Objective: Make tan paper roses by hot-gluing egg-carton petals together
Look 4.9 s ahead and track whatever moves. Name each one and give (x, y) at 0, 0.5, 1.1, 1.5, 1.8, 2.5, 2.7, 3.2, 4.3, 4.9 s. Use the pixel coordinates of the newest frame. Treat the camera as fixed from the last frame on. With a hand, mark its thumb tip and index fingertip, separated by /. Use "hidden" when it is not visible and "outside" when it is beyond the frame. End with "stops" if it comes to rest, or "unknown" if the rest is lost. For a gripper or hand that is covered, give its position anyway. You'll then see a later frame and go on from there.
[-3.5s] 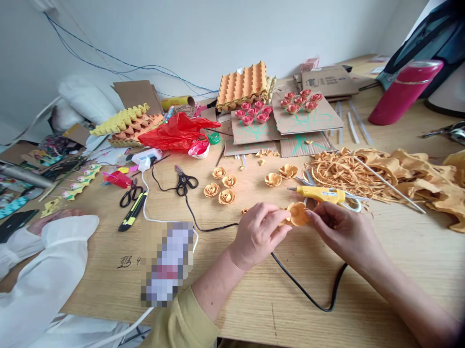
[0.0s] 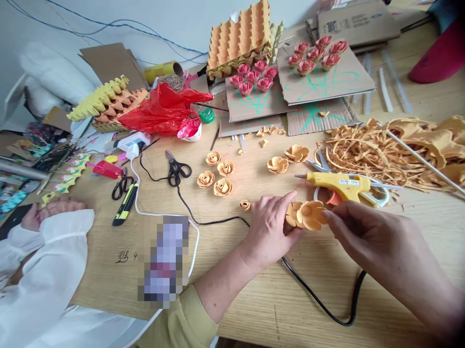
tan egg-carton petal cup: (312, 215) (304, 222) (304, 220) (302, 221) (302, 221) (301, 221) (302, 221) (298, 219) (292, 223) (292, 225)
tan egg-carton petal cup: (294, 215) (293, 219) (293, 221) (293, 222) (293, 223) (296, 224) (296, 224) (299, 225) (295, 232) (293, 229)
left hand: (303, 228)/(298, 194) (305, 232)/(300, 206) (303, 231)/(300, 205) (302, 232)/(300, 205) (301, 232)/(300, 205) (299, 232)/(301, 206) (298, 233)/(301, 206) (300, 222)/(294, 204) (290, 224)/(300, 216) (292, 229)/(307, 224)
right hand: (324, 214)/(337, 233) (312, 216)/(332, 238) (311, 215)/(335, 237) (311, 216)/(330, 236) (310, 217)/(327, 236) (310, 218)/(328, 236) (310, 219)/(328, 237) (315, 212)/(329, 231) (303, 225)/(300, 223) (302, 230)/(305, 232)

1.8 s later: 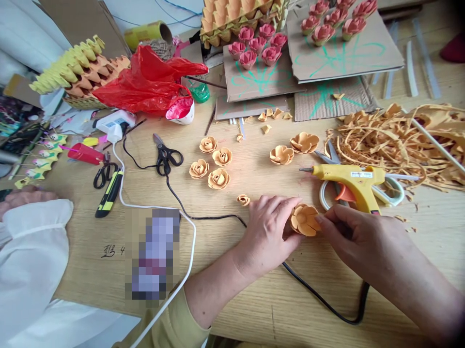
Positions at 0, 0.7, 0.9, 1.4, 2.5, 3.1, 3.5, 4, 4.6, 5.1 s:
tan egg-carton petal cup: (307, 220) (305, 219) (306, 220) (302, 217) (296, 223) stops
tan egg-carton petal cup: (295, 220) (298, 222) (299, 222) (303, 224) (298, 232) (297, 230) stops
left hand: (304, 231)/(304, 202) (301, 231)/(305, 203) (300, 231)/(305, 203) (304, 222)/(298, 200) (293, 223)/(305, 215) (295, 229)/(313, 224) (291, 227)/(310, 228) (295, 228)/(311, 230) (292, 227)/(312, 224) (293, 227)/(315, 224)
right hand: (316, 216)/(333, 238) (316, 218)/(334, 237) (316, 218)/(334, 238) (323, 212)/(337, 232) (309, 226)/(304, 222) (309, 232)/(311, 234) (306, 232)/(307, 230) (310, 231)/(310, 235) (312, 233)/(313, 231) (311, 230)/(314, 236)

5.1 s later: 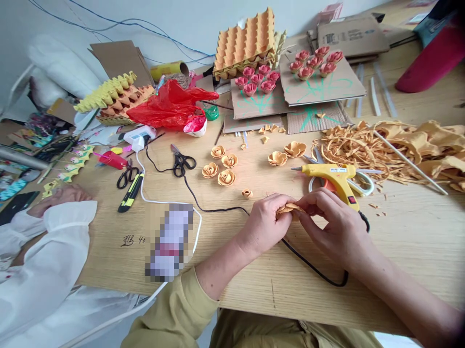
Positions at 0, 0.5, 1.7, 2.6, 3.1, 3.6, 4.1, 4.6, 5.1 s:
tan egg-carton petal cup: (289, 207) (290, 205) (290, 208) (286, 209) (306, 203) (315, 196) (293, 207) (295, 207) (280, 196)
tan egg-carton petal cup: (289, 210) (292, 212) (290, 211) (286, 212) (305, 209) (314, 202) (292, 212) (295, 213) (280, 201)
left hand: (287, 211)/(303, 208) (286, 208)/(302, 203) (287, 214)/(304, 210) (288, 213)/(299, 213) (298, 201)/(301, 214) (271, 184)/(269, 190) (302, 222)/(298, 195) (302, 223)/(297, 193) (289, 207)/(280, 177)
right hand: (300, 210)/(302, 213) (300, 210)/(304, 210) (299, 209)/(299, 211) (296, 211)/(295, 214) (316, 197)/(313, 197) (326, 191)/(323, 192) (309, 197)/(306, 197) (331, 190)/(348, 176) (337, 186)/(343, 182)

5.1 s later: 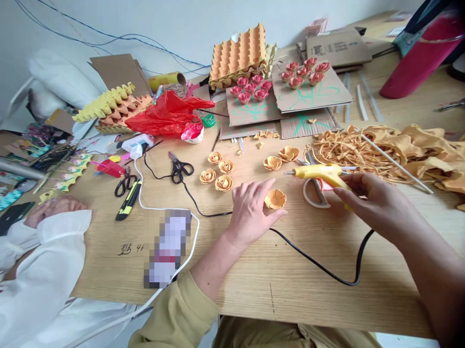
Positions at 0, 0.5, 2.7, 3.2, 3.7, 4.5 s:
yellow hot glue gun: (323, 174) (356, 162) (323, 195) (324, 197) (326, 199) (325, 201)
small tan rolled rosebud: (242, 196) (241, 196) (254, 188) stops
left hand: (285, 210)/(275, 181) (247, 190)/(249, 184) (258, 189)/(257, 184) stops
right hand: (329, 188)/(335, 184) (361, 177)/(343, 176) (336, 206)/(325, 217) unknown

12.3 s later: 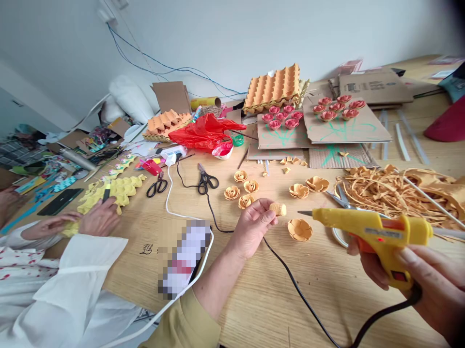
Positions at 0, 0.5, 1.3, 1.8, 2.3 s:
yellow hot glue gun: hidden (367, 212) (359, 217) (355, 217) (355, 217)
small tan rolled rosebud: (278, 209) (272, 205) (298, 225) (301, 235) (300, 228)
left hand: (277, 212)/(274, 207) (270, 208)/(270, 199) (298, 230)/(300, 215) (313, 247)/(316, 223) (308, 246)/(296, 212)

